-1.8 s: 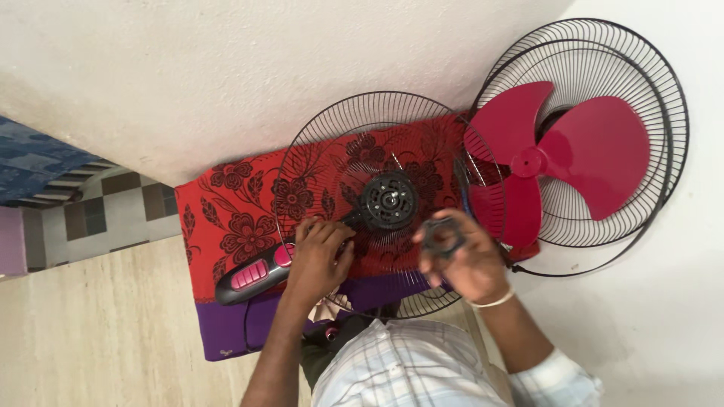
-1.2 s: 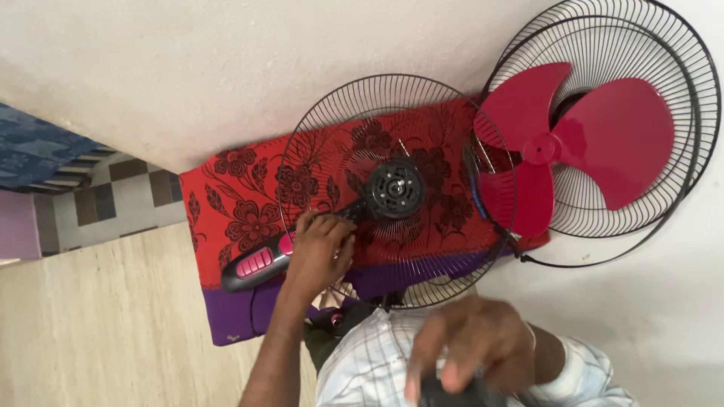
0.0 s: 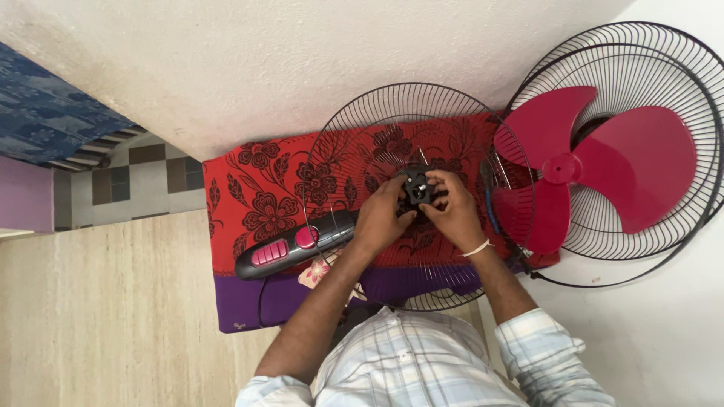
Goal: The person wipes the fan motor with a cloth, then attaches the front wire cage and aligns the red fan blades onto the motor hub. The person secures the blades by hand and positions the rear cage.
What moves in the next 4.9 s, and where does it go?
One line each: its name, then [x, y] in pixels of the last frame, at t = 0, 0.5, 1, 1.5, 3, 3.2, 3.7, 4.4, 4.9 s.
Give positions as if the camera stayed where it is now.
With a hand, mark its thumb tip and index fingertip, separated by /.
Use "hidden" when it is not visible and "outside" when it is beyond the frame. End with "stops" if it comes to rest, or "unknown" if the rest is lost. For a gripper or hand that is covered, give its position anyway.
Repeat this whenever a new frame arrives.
left hand: [413, 216]/[404, 177] [408, 209]/[406, 181] [405, 206]/[405, 179] [404, 204]/[406, 178] [403, 200]/[401, 173] [403, 200]/[402, 178] [414, 213]/[405, 181] [405, 204]/[405, 179] [391, 197]/[396, 175]
right hand: [421, 206]/[428, 174] [421, 212]/[423, 179] [418, 210]/[423, 174] [419, 210]/[422, 175] [420, 215]/[427, 179] [421, 213]/[428, 179] [421, 207]/[424, 181] [421, 212]/[436, 194] [417, 213]/[428, 180]

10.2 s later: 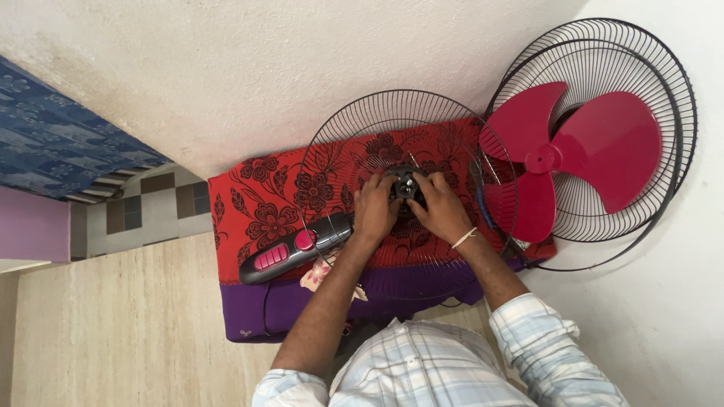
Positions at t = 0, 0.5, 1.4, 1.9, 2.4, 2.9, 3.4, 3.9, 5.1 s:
left hand: [398, 202]/[395, 177] [398, 207]/[393, 182] [329, 206]/[320, 187] [314, 271]/[323, 282] [323, 277]/[335, 300] [312, 268]/[329, 297] [311, 264]/[328, 296] stops
right hand: [409, 205]/[416, 175] [412, 203]/[409, 174] [411, 204]/[406, 166] [407, 205]/[412, 167] [401, 209]/[416, 170] [415, 207]/[416, 159] [401, 205]/[408, 177] [414, 204]/[408, 151] [420, 201]/[412, 151]

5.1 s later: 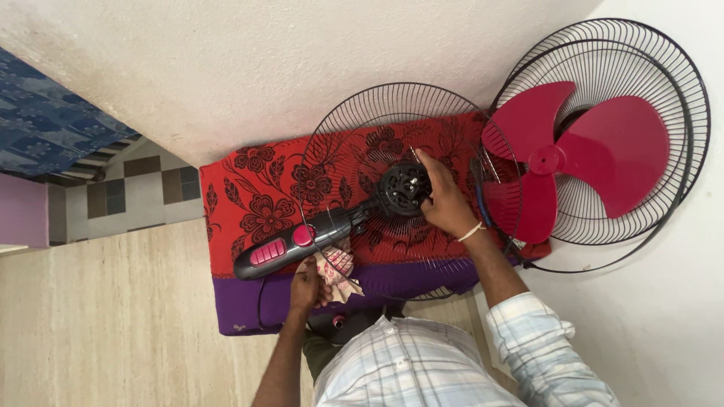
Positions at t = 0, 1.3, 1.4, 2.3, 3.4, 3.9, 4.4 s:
left hand: [310, 256]/[325, 289] [311, 256]/[324, 288] [311, 256]/[325, 288] [311, 257]/[325, 288] [397, 203]/[399, 170] [396, 195]/[399, 173] [392, 192]/[391, 168]
right hand: [425, 201]/[419, 149] [405, 208]/[418, 156] [405, 205]/[416, 155] [404, 204]/[414, 162] [412, 207]/[411, 163] [409, 205]/[416, 158] [416, 207]/[426, 157]

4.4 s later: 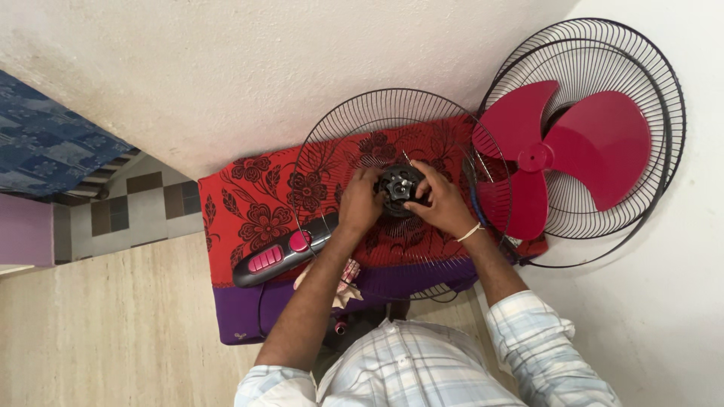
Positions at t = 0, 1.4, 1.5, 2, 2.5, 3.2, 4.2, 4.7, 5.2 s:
left hand: [383, 196]/[380, 173] [389, 201]/[386, 174] [388, 202]/[387, 175] [389, 204]/[386, 183] [389, 204]/[387, 179] [396, 204]/[388, 178] [360, 187]/[366, 168] [381, 209]/[372, 178] [378, 208]/[374, 185]
right hand: [407, 210]/[414, 161] [404, 206]/[406, 165] [399, 209]/[401, 169] [402, 203]/[402, 166] [403, 202]/[404, 168] [404, 200]/[404, 166] [429, 190]/[420, 157] [421, 198]/[413, 159] [394, 207]/[400, 163]

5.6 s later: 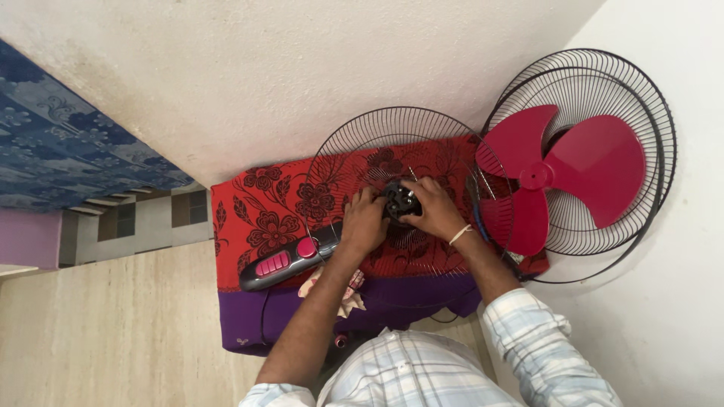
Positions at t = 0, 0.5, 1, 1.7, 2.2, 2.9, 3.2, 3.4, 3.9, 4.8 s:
black plastic lock nut: [402, 200] [402, 200] [399, 197] [401, 189] [393, 197] [392, 189] stops
right hand: [402, 218]/[407, 179] [402, 212]/[405, 181] [395, 210]/[397, 182] [402, 200]/[409, 178] [394, 209]/[393, 177] [393, 199]/[403, 175] [382, 190]/[408, 174] [396, 200]/[398, 171] [386, 200]/[406, 191] [385, 200]/[406, 187]

